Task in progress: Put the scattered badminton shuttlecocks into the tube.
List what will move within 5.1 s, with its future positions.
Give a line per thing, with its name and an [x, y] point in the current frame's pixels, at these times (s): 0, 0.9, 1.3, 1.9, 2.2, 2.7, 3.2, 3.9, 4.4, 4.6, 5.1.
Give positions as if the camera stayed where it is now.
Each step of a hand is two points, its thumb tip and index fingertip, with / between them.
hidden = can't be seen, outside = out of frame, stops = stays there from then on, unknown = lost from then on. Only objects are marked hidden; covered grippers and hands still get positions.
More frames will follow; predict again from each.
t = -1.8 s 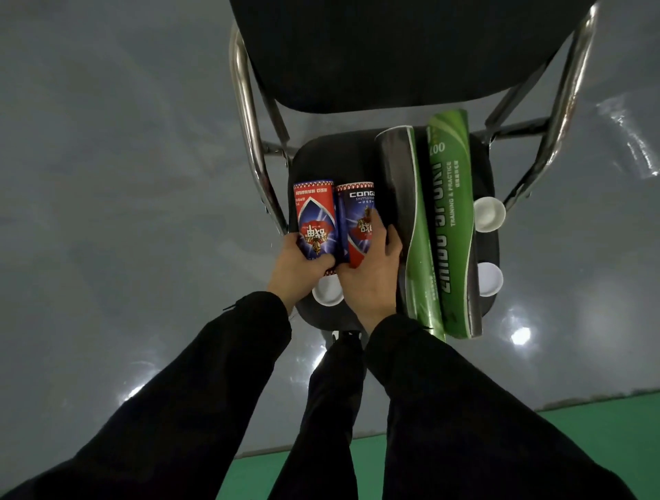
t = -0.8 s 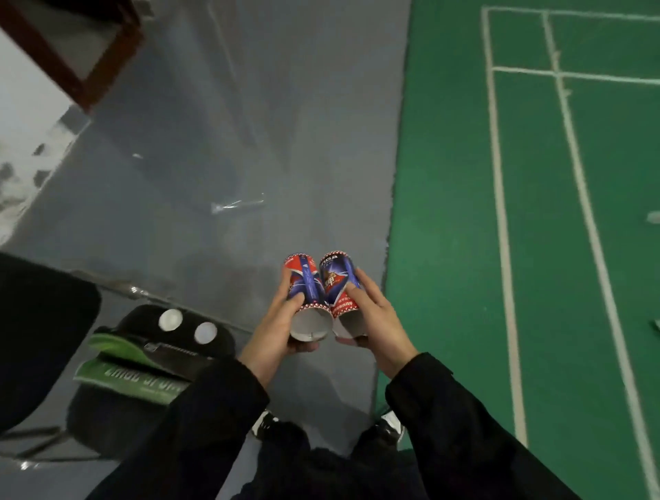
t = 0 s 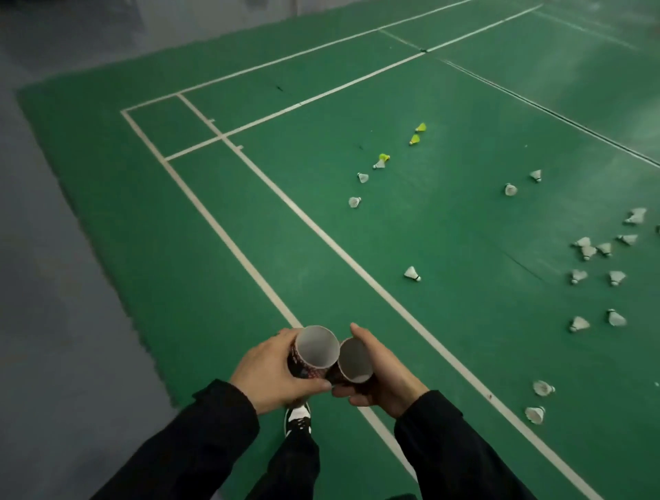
red-topped shuttlecock tube: [311, 354] [444, 121] [377, 106] [340, 162] [331, 174] [335, 172] [328, 171] [342, 162] [343, 167] [343, 168] [360, 154]
dark-topped shuttlecock tube with blue base: [353, 363] [450, 144] [391, 118] [352, 167] [341, 180] [344, 178] [337, 177] [351, 169] [354, 172] [354, 173] [370, 160]
white feather shuttlecock: [355, 202] [355, 202] [355, 202] [356, 189] [350, 211] [350, 169] [346, 183] [355, 160] hidden hidden hidden
white plastic shuttlecock: [363, 177] [363, 177] [363, 177] [363, 177] [363, 177] [363, 177] [363, 177] [363, 177] [363, 177] [362, 179] [374, 152]
left hand: [331, 388]/[318, 334] [458, 158]/[457, 133] [403, 113]/[384, 115] [360, 167]/[349, 168] [349, 181]/[337, 180] [351, 179]/[340, 178] [345, 178]/[333, 176] [356, 171]/[348, 168] [360, 173]/[349, 172] [360, 174]/[349, 173] [375, 162]/[368, 157]
right hand: [346, 331]/[336, 366] [461, 123]/[442, 140] [419, 109]/[412, 117] [356, 171]/[356, 174] [350, 201]/[349, 200] [358, 177]/[356, 175] [349, 185]/[348, 183] [358, 169]/[351, 170] [364, 178]/[359, 177] [365, 177]/[361, 177] [376, 149]/[377, 145]

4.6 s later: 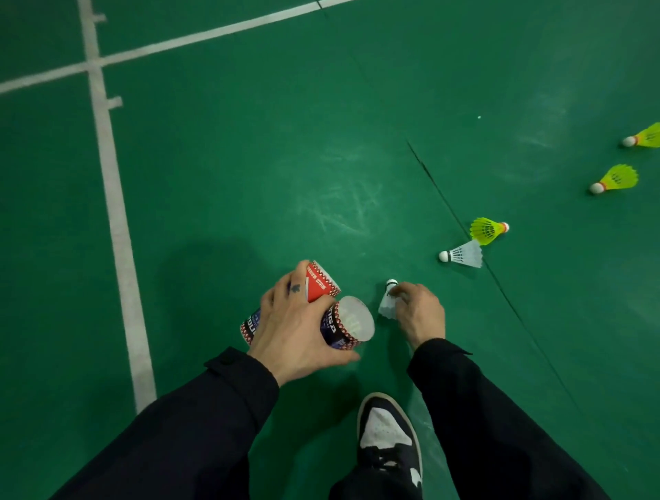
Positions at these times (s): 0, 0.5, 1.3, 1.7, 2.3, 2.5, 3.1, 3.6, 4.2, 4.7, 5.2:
red-topped shuttlecock tube: [306, 290] [385, 275] [389, 225] [395, 235] [439, 229] [437, 230] [432, 210] outside outside outside [646, 83]
dark-topped shuttlecock tube with blue base: [343, 324] [426, 324] [425, 258] [426, 265] [468, 271] [466, 267] [458, 245] [657, 90] outside outside [634, 106]
white plastic shuttlecock: [391, 299] [459, 322] hidden hidden hidden hidden hidden hidden hidden hidden hidden
white plastic shuttlecock: [463, 255] [463, 255] [464, 253] [459, 238] [461, 269] [460, 265] [437, 260] [578, 147] outside outside [581, 157]
yellow shuttlecock: [488, 230] [488, 230] [488, 230] [488, 230] [488, 230] [488, 230] [512, 216] outside hidden hidden hidden
left hand: [358, 356]/[332, 305] [445, 366]/[420, 295] [443, 284]/[408, 242] [446, 286]/[413, 249] [462, 286]/[452, 255] [466, 285]/[452, 252] [473, 265]/[446, 232] [659, 116]/outside outside outside [635, 115]/[648, 105]
right hand: [403, 298]/[391, 293] [472, 324]/[487, 291] [500, 240]/[498, 239] [491, 238]/[494, 239] [478, 288]/[479, 283] [473, 289]/[473, 282] [511, 214]/[504, 213] outside outside outside [604, 174]/[611, 176]

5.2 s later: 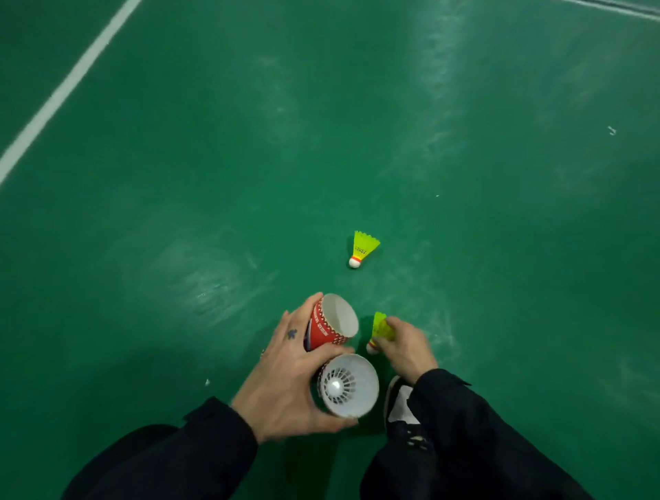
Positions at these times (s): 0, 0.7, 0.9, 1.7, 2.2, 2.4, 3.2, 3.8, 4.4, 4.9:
red-topped shuttlecock tube: [326, 325] [388, 284] [331, 270] [376, 285] hidden hidden hidden hidden hidden outside
dark-topped shuttlecock tube with blue base: [343, 386] [414, 348] [360, 318] [404, 347] hidden hidden hidden hidden hidden outside
white plastic shuttlecock: [344, 386] [422, 348] [366, 316] [413, 347] hidden hidden hidden hidden hidden outside
yellow shuttlecock: [379, 331] hidden hidden hidden hidden hidden hidden outside stops
yellow shuttlecock: [363, 248] [363, 248] [363, 248] [391, 270] hidden hidden hidden outside stops
white tube end cap: hidden hidden hidden hidden [259, 374] [297, 380] [441, 404] stops
left hand: [358, 426]/[352, 352] [422, 380]/[420, 307] [376, 355]/[365, 292] [417, 385]/[402, 324] unknown
right hand: [373, 339]/[379, 335] [419, 273]/[402, 289] [384, 233]/[379, 235] [402, 287]/[395, 303] unknown

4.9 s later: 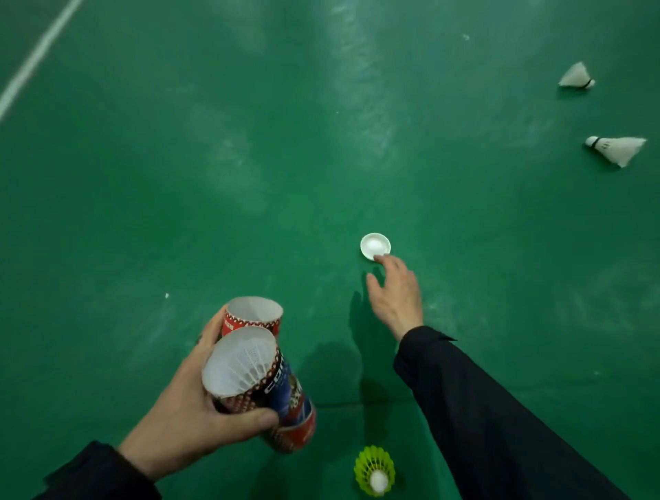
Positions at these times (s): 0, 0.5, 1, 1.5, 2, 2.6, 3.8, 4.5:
red-topped shuttlecock tube: [251, 318] [232, 363] [312, 405] [331, 441] outside [358, 419] [322, 424] [305, 420]
dark-topped shuttlecock tube with blue base: [262, 389] [246, 427] [338, 493] outside [298, 439] [221, 405] [251, 473] [239, 469]
white plastic shuttlecock: [242, 364] [247, 423] [336, 494] outside hidden hidden hidden hidden
yellow shuttlecock: [374, 471] [374, 471] [374, 471] [374, 471] [374, 471] [374, 471] [411, 404] [314, 394]
white tube end cap: [375, 246] [363, 263] [334, 397] [351, 423] hidden hidden hidden hidden
left hand: [276, 456]/[257, 317] [280, 482]/[263, 378] outside/[352, 443] outside/[382, 486] [268, 447]/[306, 384] [163, 387]/[233, 372] [214, 419]/[280, 429] [206, 423]/[265, 426]
right hand: [371, 276]/[376, 260] [365, 277]/[370, 276] [357, 423]/[357, 414] [371, 457]/[363, 455] [411, 423]/[389, 374] [359, 456]/[398, 393] [385, 436]/[403, 406] [405, 429]/[402, 420]

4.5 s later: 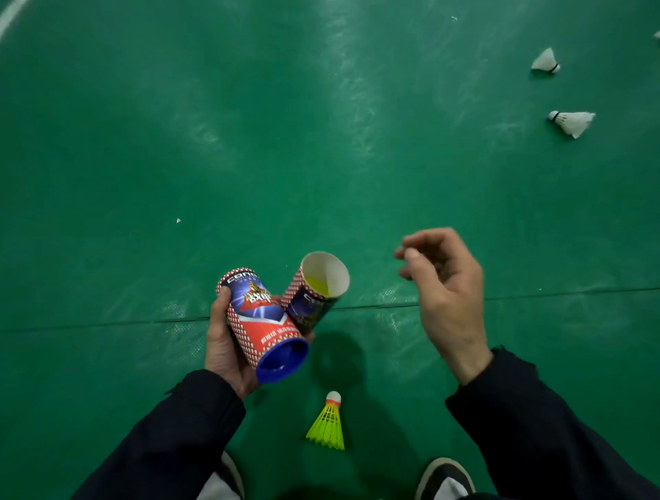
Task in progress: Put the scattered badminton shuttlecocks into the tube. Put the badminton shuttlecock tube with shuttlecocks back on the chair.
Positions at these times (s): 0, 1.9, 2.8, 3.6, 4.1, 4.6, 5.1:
red-topped shuttlecock tube: [313, 292] [335, 300] [355, 317] hidden hidden hidden hidden
dark-topped shuttlecock tube with blue base: [261, 325] [277, 325] [295, 334] hidden hidden hidden hidden
yellow shuttlecock: hidden [348, 459] [378, 302] hidden hidden hidden hidden
yellow shuttlecock: [328, 423] [341, 284] hidden hidden hidden hidden hidden
left hand: [234, 288]/[281, 296] [255, 290]/[290, 297] [280, 293]/[314, 305] unknown
right hand: [398, 253]/[397, 245] [351, 447]/[352, 437] [349, 346]/[373, 341] unknown

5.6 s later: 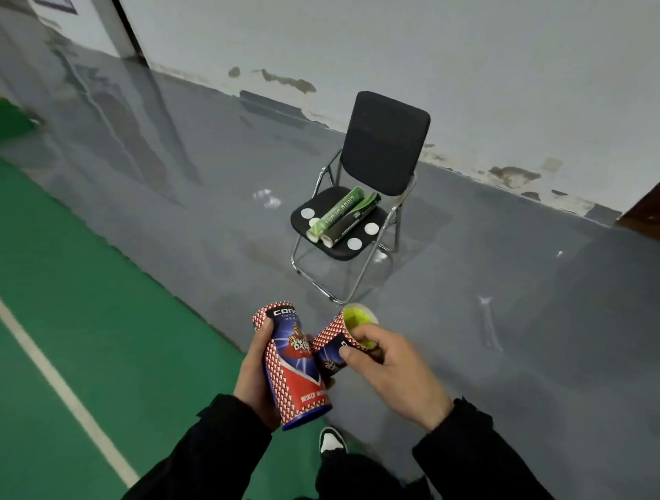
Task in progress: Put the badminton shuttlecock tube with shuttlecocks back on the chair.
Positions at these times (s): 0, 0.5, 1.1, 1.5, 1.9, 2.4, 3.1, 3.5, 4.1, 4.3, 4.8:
red-topped shuttlecock tube: [343, 336] [265, 180] [297, 145] [322, 168] [330, 181] stops
dark-topped shuttlecock tube with blue base: [292, 364] [239, 206] [271, 149] [285, 166] [292, 166] [294, 176] [299, 179] [303, 175] [308, 175] [307, 175] [298, 186]
white plastic shuttlecock: hidden hidden [271, 144] [286, 165] [293, 166] [295, 175] hidden hidden hidden hidden hidden
yellow shuttlecock: [358, 321] [270, 170] [307, 136] [325, 165] [331, 179] stops
white tube lid: [307, 213] [307, 213] [307, 213] [307, 213] [307, 213] [307, 212] [304, 169] [307, 166] [313, 168] [312, 175] [302, 186]
left hand: [277, 322]/[314, 344] [227, 187]/[253, 197] [277, 144]/[274, 153] [288, 170]/[287, 166] [294, 164]/[295, 173] [295, 181]/[296, 175] [297, 183]/[303, 176] [303, 178]/[307, 175] [308, 176]/[309, 176] [307, 177]/[309, 177] [299, 189]/[300, 184]
right hand: [342, 348]/[343, 348] [260, 175]/[262, 175] [301, 149]/[301, 143] [319, 172]/[319, 171] [325, 184]/[329, 184] [303, 215]/[307, 208] [296, 169]/[308, 166] [295, 167]/[311, 164] [308, 167]/[315, 165] [310, 168]/[315, 167] [315, 197]/[317, 200]

